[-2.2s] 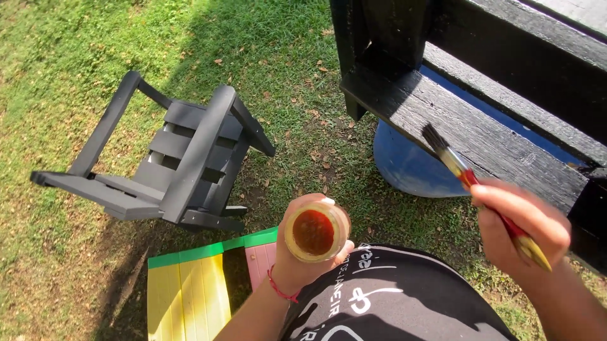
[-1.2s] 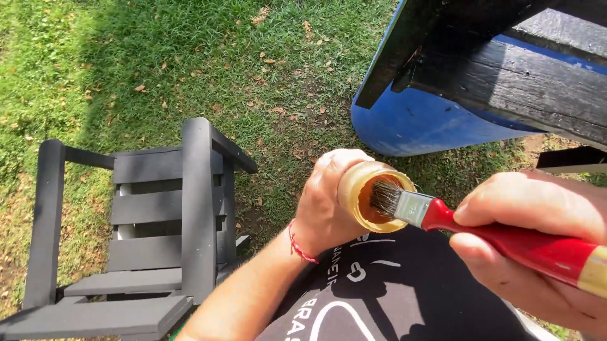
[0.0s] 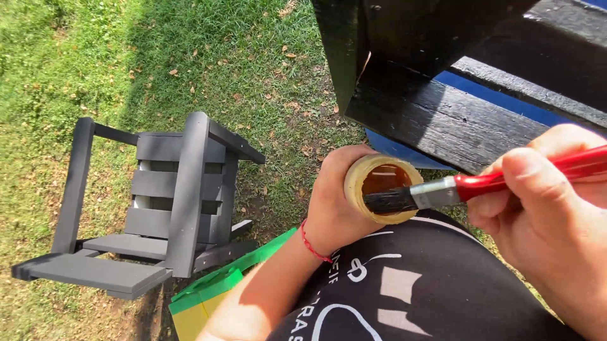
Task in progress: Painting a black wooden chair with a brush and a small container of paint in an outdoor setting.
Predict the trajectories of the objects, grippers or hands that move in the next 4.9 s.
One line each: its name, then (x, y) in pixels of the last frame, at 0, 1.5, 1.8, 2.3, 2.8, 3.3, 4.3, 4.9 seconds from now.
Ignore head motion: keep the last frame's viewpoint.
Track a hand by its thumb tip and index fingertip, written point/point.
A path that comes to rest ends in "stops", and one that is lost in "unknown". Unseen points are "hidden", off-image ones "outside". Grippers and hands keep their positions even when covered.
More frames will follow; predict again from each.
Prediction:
red-handled paintbrush: (479, 185) (428, 109) (421, 94) (412, 103) (414, 98) (401, 121) (409, 93) (408, 90)
small jar of amber paint: (383, 189) (292, 167) (287, 170) (282, 174) (277, 177) (272, 180) (277, 174) (275, 174)
left hand: (406, 209)/(374, 157) (323, 184)/(305, 141) (322, 185)/(304, 145) (315, 190)/(299, 148) (314, 194)/(294, 149) (308, 195)/(288, 152) (310, 192)/(285, 145) (308, 191)/(289, 145)
right hand: (513, 157)/(509, 184) (436, 107)/(439, 113) (431, 88)/(430, 100) (404, 111)/(409, 102) (409, 112)/(408, 99) (398, 131)/(396, 118) (401, 92)/(397, 83) (404, 87)/(397, 82)

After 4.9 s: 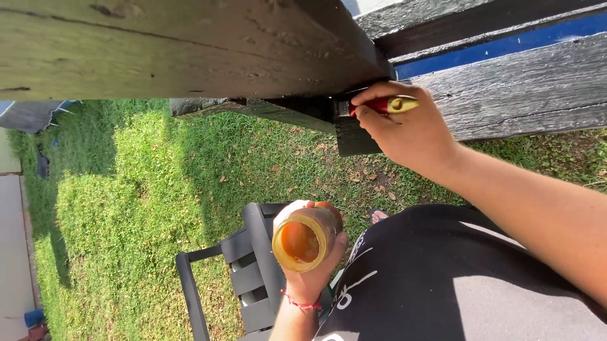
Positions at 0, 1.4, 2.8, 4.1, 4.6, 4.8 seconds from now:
red-handled paintbrush: (365, 108) (366, 129) (379, 140) (379, 135) (352, 147) (390, 173)
small jar of amber paint: (305, 238) (301, 235) (309, 246) (309, 250) (304, 248) (301, 250)
right hand: (360, 108)/(352, 108) (358, 134)/(348, 128) (385, 152)/(370, 146) (381, 150)/(368, 141) (354, 166)/(337, 147) (385, 183)/(372, 171)

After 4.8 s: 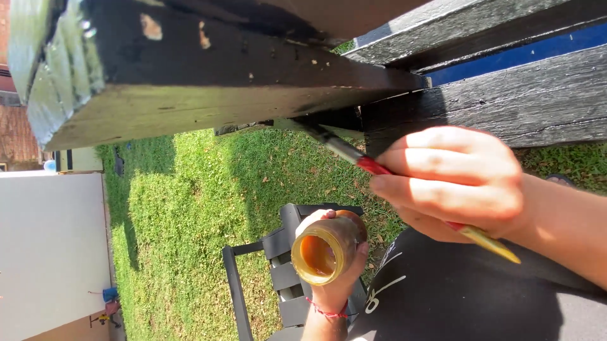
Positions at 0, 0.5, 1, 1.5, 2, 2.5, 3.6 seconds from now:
red-handled paintbrush: (394, 180) (358, 151) (391, 127) (396, 129) (399, 114) (420, 100) (400, 130)
right hand: (389, 189)/(377, 177) (359, 164)/(348, 153) (387, 133)/(376, 129) (385, 133)/(381, 134) (389, 117)/(381, 118) (415, 99)/(404, 99) (393, 142)/(381, 136)

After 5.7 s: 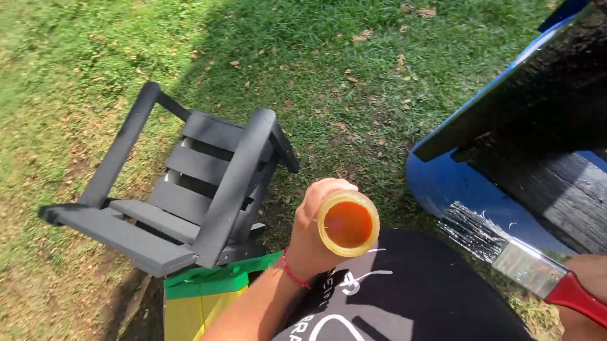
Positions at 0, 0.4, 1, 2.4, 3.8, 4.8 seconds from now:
red-handled paintbrush: hidden (525, 340) (507, 322) outside outside hidden
small jar of amber paint: (347, 223) (411, 219) (443, 237) (511, 303) (450, 166) (401, 131)
left hand: (377, 242)/(354, 201) (424, 240)/(421, 185) (454, 261)/(463, 205) (504, 319)/(530, 264) (427, 192)/(492, 140) (390, 161)/(433, 123)

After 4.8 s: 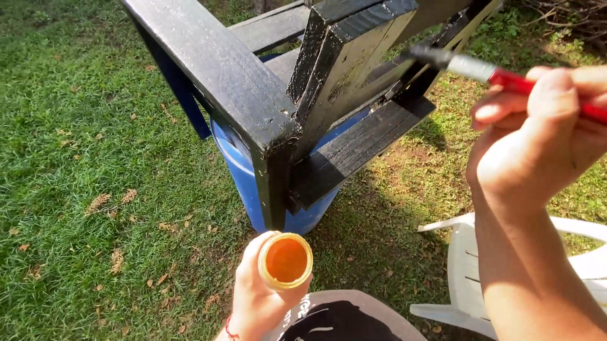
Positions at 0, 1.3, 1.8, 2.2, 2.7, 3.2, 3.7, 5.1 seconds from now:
red-handled paintbrush: (512, 81) (428, 96) (403, 119) (436, 129) (438, 103) (436, 79) (397, 129) (378, 148)
small jar of amber paint: (285, 260) (240, 273) (236, 280) (232, 277) (229, 279) (230, 279) (229, 284) (234, 290)
left hand: (307, 273)/(283, 236) (266, 287)/(242, 240) (266, 293)/(237, 247) (264, 289)/(232, 241) (263, 291)/(231, 243) (262, 292)/(233, 243) (261, 295)/(232, 246) (265, 304)/(237, 252)
right hand: (563, 82)/(544, 84) (435, 114)/(433, 106) (392, 130)/(389, 130) (442, 167)/(429, 153) (444, 111)/(441, 102) (437, 86)/(437, 70) (398, 122)/(391, 123) (381, 150)/(368, 140)

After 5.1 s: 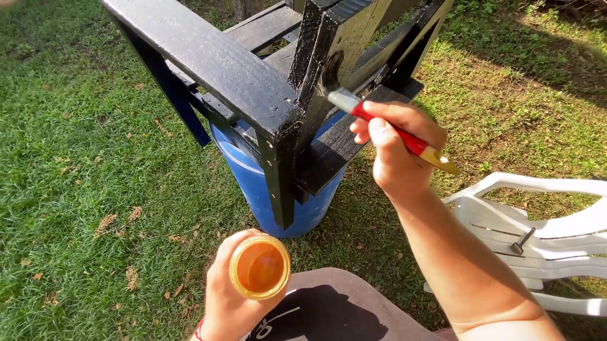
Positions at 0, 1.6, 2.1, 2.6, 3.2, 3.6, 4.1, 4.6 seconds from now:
red-handled paintbrush: (375, 117) (355, 144) (337, 178) (313, 222) (350, 177) (417, 98) (438, 84) (462, 70)
small jar of amber paint: (259, 268) (247, 268) (266, 253) (281, 245) (289, 232) (293, 229) (283, 229) (280, 238)
left hand: (289, 278)/(257, 233) (276, 277)/(245, 233) (287, 269)/(254, 225) (300, 263)/(264, 216) (301, 251)/(277, 208) (308, 247)/(285, 202) (304, 244)/(282, 203) (300, 252)/(280, 211)
right hand: (378, 119)/(365, 111) (353, 146)/(346, 142) unknown

